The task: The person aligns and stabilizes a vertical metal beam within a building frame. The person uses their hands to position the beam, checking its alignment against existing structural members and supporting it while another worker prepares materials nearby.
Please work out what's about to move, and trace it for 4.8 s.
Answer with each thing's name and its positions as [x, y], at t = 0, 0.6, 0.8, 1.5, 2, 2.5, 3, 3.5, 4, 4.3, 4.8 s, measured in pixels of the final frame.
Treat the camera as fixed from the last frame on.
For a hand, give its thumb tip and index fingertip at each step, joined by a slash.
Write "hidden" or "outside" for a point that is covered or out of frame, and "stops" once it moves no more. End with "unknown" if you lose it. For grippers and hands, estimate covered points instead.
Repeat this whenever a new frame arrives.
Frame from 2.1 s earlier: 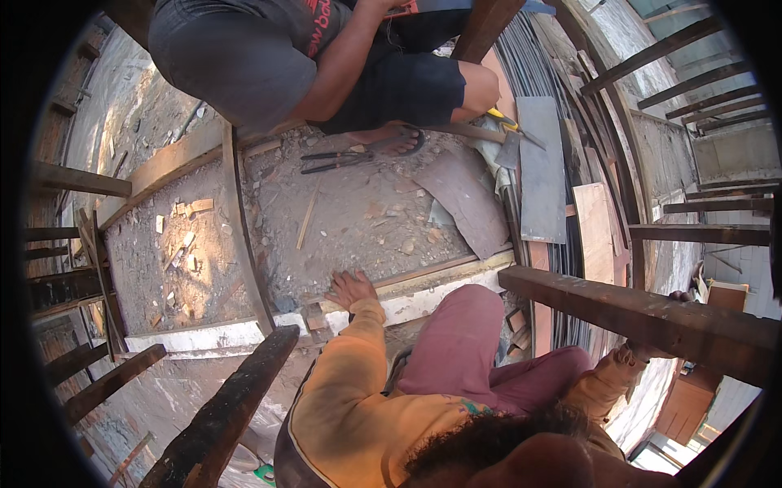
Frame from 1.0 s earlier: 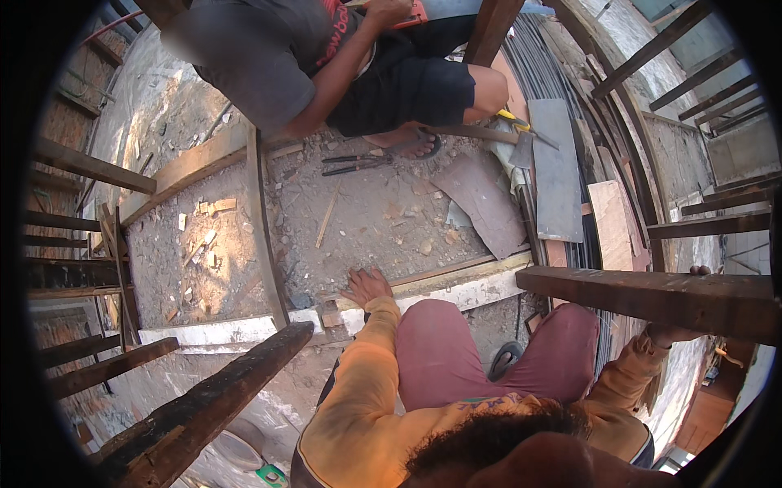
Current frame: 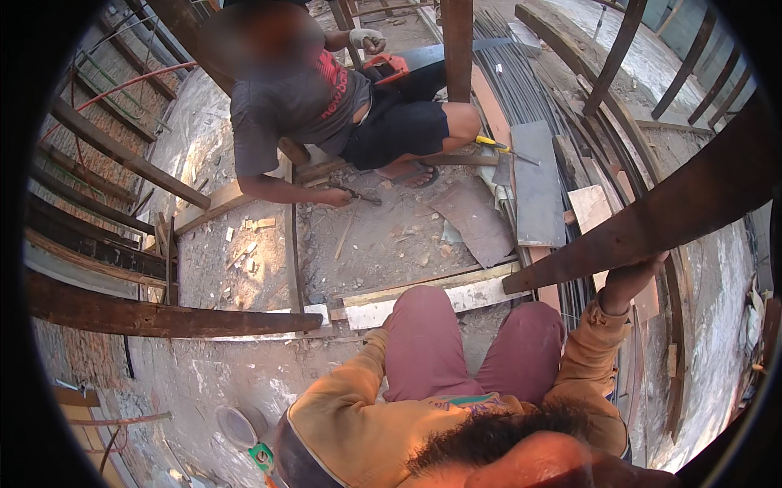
dark brown wooden post: [641, 229] [640, 163] [640, 155] [635, 143] [644, 157] [657, 175] [668, 232] [657, 237] [649, 240] [646, 241] [642, 242]
left hand: [397, 313]/[401, 317] [399, 319]/[408, 320] [400, 314]/[410, 314] [380, 307]/[391, 306] [374, 309]/[389, 308] [456, 204]/[466, 216] [523, 273]/[518, 259] [522, 260]/[516, 248] stops
right hand: [665, 247]/[651, 216] [642, 243]/[619, 194] [641, 243]/[618, 190] [642, 250]/[614, 190] [637, 249]/[610, 204] [640, 242]/[617, 206] [664, 261]/[636, 214] [666, 258]/[636, 212] [669, 257]/[633, 214] [657, 246]/[636, 215] [662, 247]/[633, 220]

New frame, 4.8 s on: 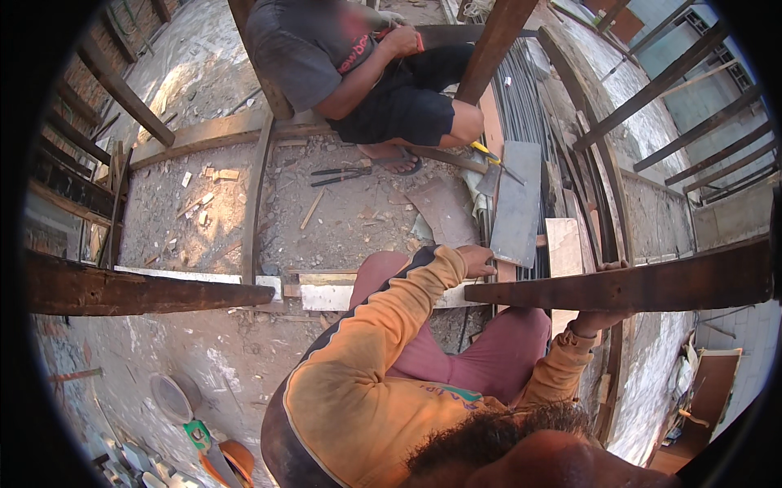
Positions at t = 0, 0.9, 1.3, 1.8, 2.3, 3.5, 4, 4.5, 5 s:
right hand: [639, 297]/[619, 268] [638, 308]/[627, 263] [635, 311]/[627, 263] [640, 307]/[626, 261] [638, 301]/[626, 262] [634, 302]/[625, 263] [639, 307]/[624, 264] [637, 309]/[623, 264] [631, 311]/[623, 264]

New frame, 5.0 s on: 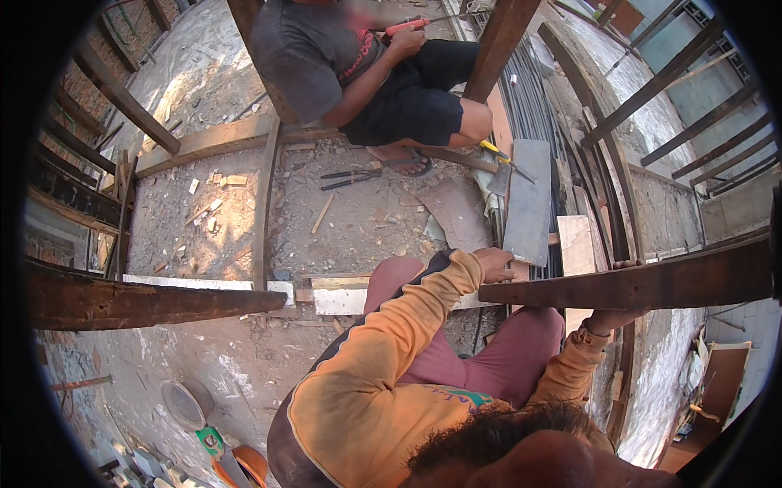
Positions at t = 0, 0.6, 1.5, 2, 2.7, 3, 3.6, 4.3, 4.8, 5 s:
dark brown wooden post: [633, 287] [633, 291] [636, 261] [636, 224] [648, 203] [648, 193] [645, 209] [651, 251] [639, 299] [632, 306]
left hand: [513, 276]/[510, 259] [525, 284]/[524, 268] [517, 307]/[513, 286] [488, 315]/[481, 291] [493, 326]/[491, 309] [491, 333]/[491, 317] [518, 352]/[492, 333] [517, 342]/[496, 317] [507, 340]/[499, 317] [503, 334]/[496, 314]
right hand: [646, 308]/[637, 261] [650, 294]/[639, 264] [644, 290]/[635, 260] [630, 279]/[618, 241] [634, 281]/[611, 246] [632, 276]/[618, 238] [629, 275]/[615, 241] [641, 291]/[632, 260] [648, 309]/[638, 272] [651, 310]/[642, 274]

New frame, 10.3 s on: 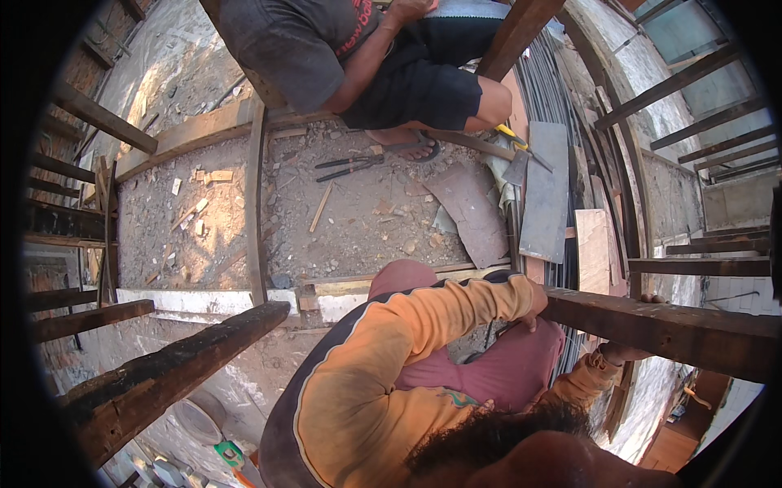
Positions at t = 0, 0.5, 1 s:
dark brown wooden post: [654, 329] [658, 319] [615, 314]
left hand: [530, 332]/[527, 311] [540, 308]/[528, 285] [371, 265]/[357, 247]
right hand: [664, 339]/[663, 301] [668, 322]/[665, 293] [667, 324]/[665, 293]

